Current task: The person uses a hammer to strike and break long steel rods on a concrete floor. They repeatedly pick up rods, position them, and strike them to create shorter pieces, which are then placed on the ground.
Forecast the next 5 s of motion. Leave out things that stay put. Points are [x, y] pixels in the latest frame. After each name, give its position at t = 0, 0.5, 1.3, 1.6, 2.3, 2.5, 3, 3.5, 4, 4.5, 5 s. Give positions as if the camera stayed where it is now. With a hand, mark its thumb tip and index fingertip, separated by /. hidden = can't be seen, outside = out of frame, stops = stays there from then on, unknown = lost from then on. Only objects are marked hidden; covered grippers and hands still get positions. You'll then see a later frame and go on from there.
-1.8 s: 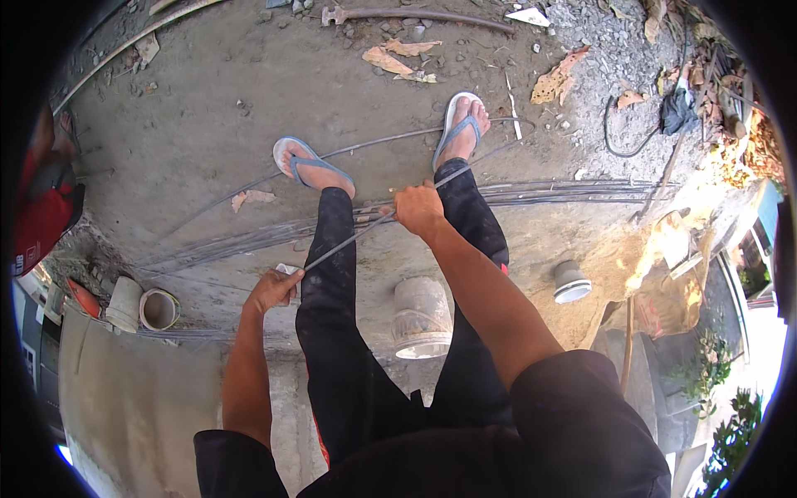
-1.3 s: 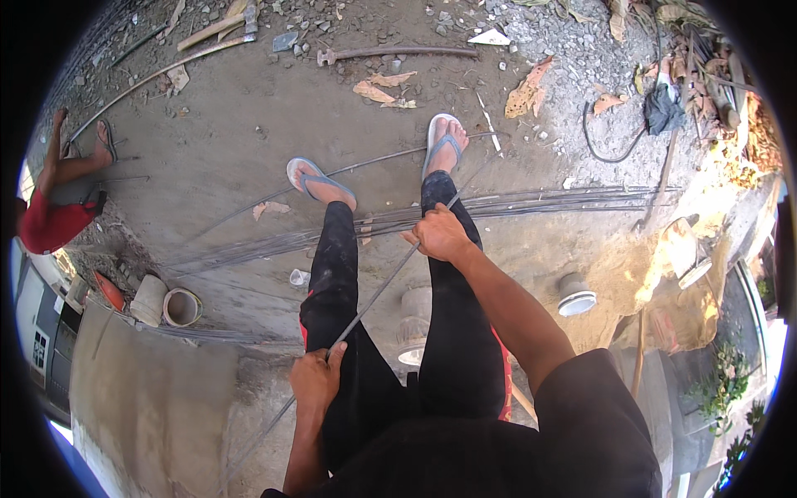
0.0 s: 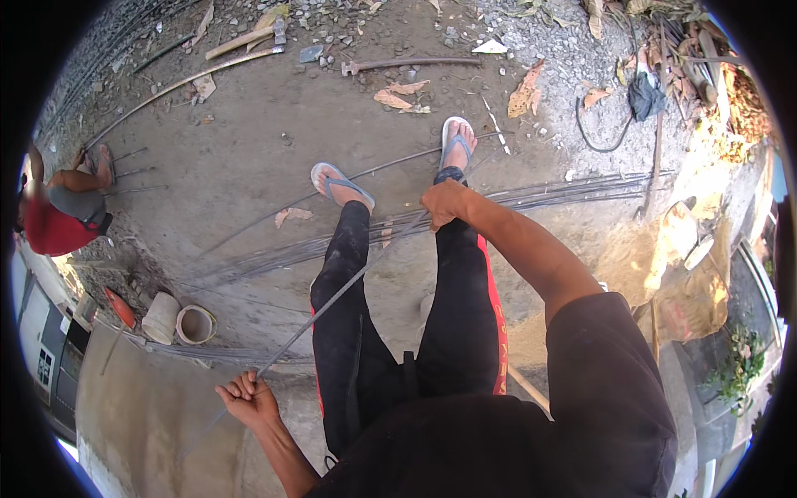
long bent steel rod: [405, 233] [471, 286] [411, 258] [346, 337] [374, 423] [364, 428] [314, 479] outside outside [285, 484] outside
left hand: [213, 384]/[234, 394] outside [177, 441]/[239, 458] [213, 408]/[254, 390] [327, 442]/[335, 419] [333, 440]/[342, 419] [341, 428]/[348, 412] [302, 397]/[299, 373] [360, 452]/[378, 447] [322, 454]/[331, 442] [334, 488]/[328, 473]
right hand: [428, 228]/[433, 210] [430, 231]/[449, 233] [406, 242]/[418, 209] [435, 292]/[458, 270] [415, 404]/[422, 388] outside/[385, 495] outside outside outside outside outside

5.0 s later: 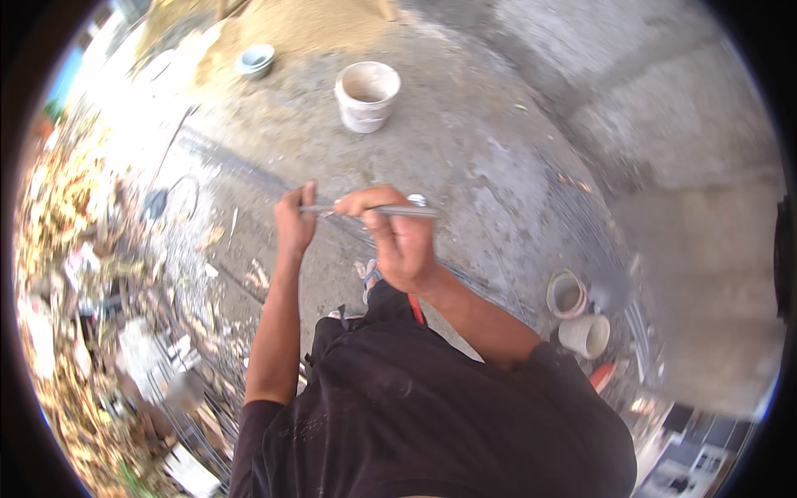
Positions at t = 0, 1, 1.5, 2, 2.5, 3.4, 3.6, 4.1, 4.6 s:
long bent steel rod: [318, 208] [360, 314] [342, 322] [320, 299] [268, 230] [160, 132] [228, 114] [378, 227] [365, 227]
left hand: [311, 184]/[310, 199] [349, 287]/[339, 279] [333, 312]/[326, 299] [321, 286]/[314, 281] [289, 215]/[288, 227] [185, 128]/[191, 141] [251, 120]/[250, 133] [367, 222]/[360, 218] [359, 238]/[346, 217]
right hand: [366, 217]/[356, 214] [430, 362]/[413, 355] [428, 389]/[414, 377] [400, 362]/[400, 344] [266, 241]/[291, 206] [112, 36]/[116, 51] outside/[209, 14] [486, 208]/[464, 226] [470, 204]/[443, 227]

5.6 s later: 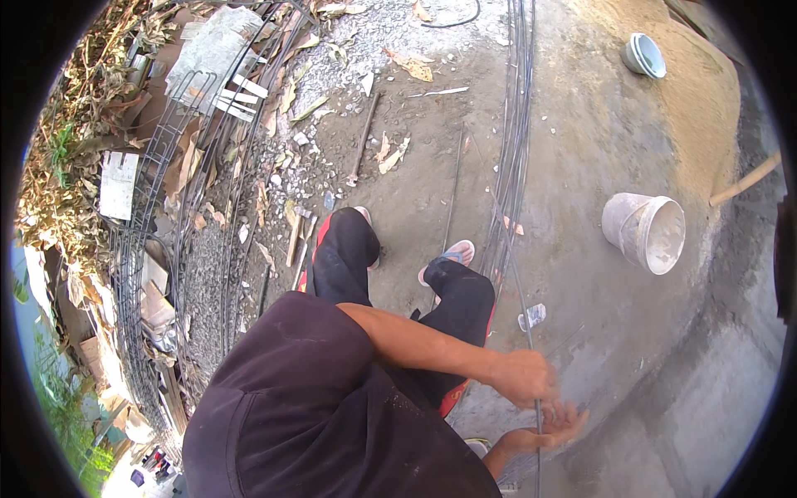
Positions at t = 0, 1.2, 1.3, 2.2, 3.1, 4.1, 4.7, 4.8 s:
long bent steel rod: [511, 255] [454, 133] [448, 128] [423, 143] [441, 159] [446, 155] stops
rusty rebar bending wrench: [365, 136] [365, 136] [365, 136] [365, 136] [475, 212] [474, 163] [465, 163] [473, 163]
left hand: [539, 410]/[542, 392] [509, 263]/[509, 253] [498, 266]/[500, 254] [476, 267]/[476, 250] [493, 274]/[487, 249] stops
right hand: [558, 442]/[588, 412] [445, 186]/[448, 176] [417, 164]/[415, 151] [382, 156]/[379, 150] [490, 225]/[496, 230] [476, 176]/[477, 182] [467, 177]/[466, 182] [474, 180]/[476, 184]

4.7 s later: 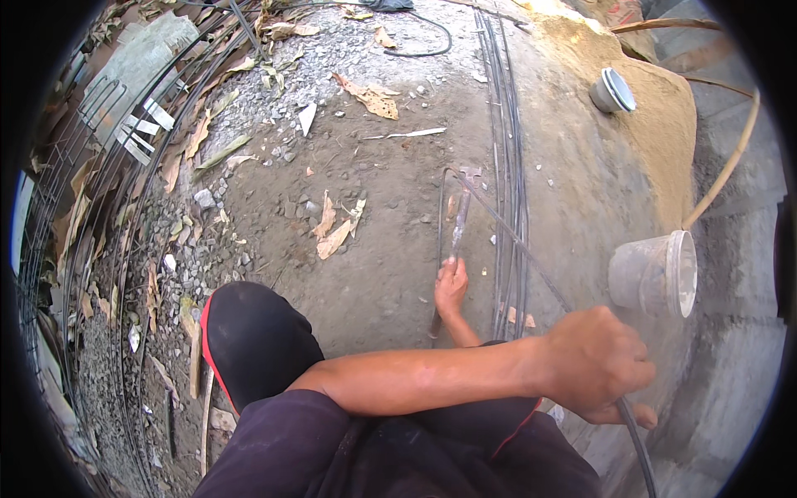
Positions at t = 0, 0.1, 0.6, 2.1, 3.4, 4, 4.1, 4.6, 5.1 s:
long bent steel rod: [479, 197] [482, 200] [486, 207] [496, 188] [530, 193] [523, 186] [519, 186] [719, 178] [609, 252]
rusty rebar bending wrench: [457, 234] [472, 231] [464, 242] [463, 228] [498, 250] [486, 240] [482, 241] [479, 252] [483, 246]
left hand: [639, 419]/[615, 379] [638, 417]/[614, 377] [640, 419]/[613, 375] [719, 248]/[680, 233] [717, 290]/[687, 267] [715, 295]/[687, 270] [714, 294]/[685, 270] [739, 210]/[684, 206] [744, 145]/[634, 158]
right hand: [454, 258]/[450, 267] [467, 260]/[467, 268] [457, 255]/[457, 269] [451, 278]/[438, 295] [565, 268]/[548, 271] [715, 268]/[717, 263] [710, 264]/[708, 259] [467, 264]/[460, 279] [464, 266]/[454, 279]

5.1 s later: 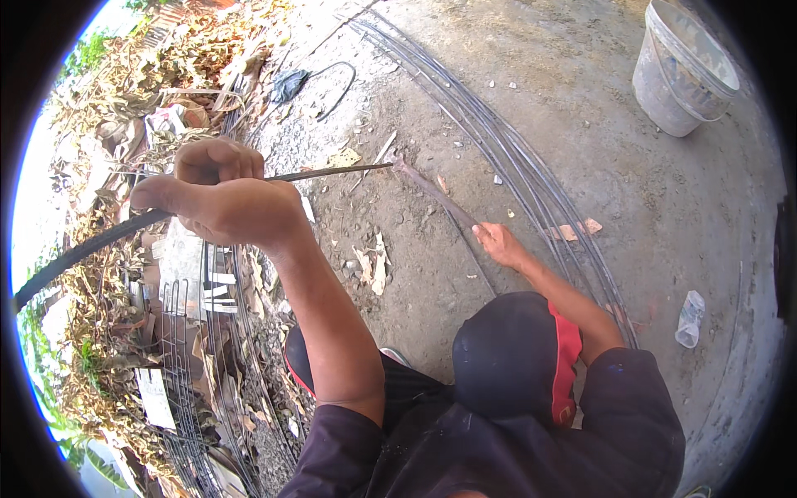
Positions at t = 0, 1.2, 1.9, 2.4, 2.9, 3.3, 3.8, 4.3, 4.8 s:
long bent steel rod: [367, 167] [357, 155] [370, 131] [399, 178] [427, 225] [379, 138] [363, 139] [334, 151] [325, 149]
rusty rebar bending wrench: [451, 205] [456, 202] [439, 209] [437, 190] [477, 215] [457, 213] [449, 211] [445, 211] [445, 203]
left hand: [130, 206]/[228, 164] [133, 164]/[249, 138] [163, 47]/[218, 50] unknown
right hand: [474, 228]/[483, 242] [486, 220]/[499, 247] [456, 234]/[457, 256] [456, 195]/[459, 218] [496, 223]/[500, 245] [479, 237]/[482, 258] [471, 238]/[472, 262] [470, 243]/[472, 264] [474, 235]/[473, 260]

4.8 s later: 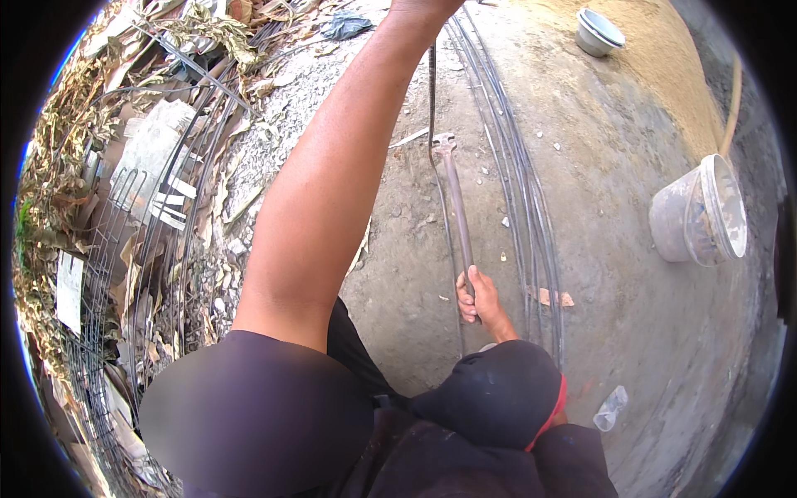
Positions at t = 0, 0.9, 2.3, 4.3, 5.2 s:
long bent steel rod: [432, 124] [422, 113] [431, 183] [514, 136] hidden
rusty rebar bending wrench: [461, 222] [451, 217] [478, 229] [502, 273] [456, 456]
right hand: [475, 265]/[460, 286] [473, 257]/[450, 263] [495, 252]/[480, 265] [517, 323]/[522, 336] [397, 446]/[372, 448]

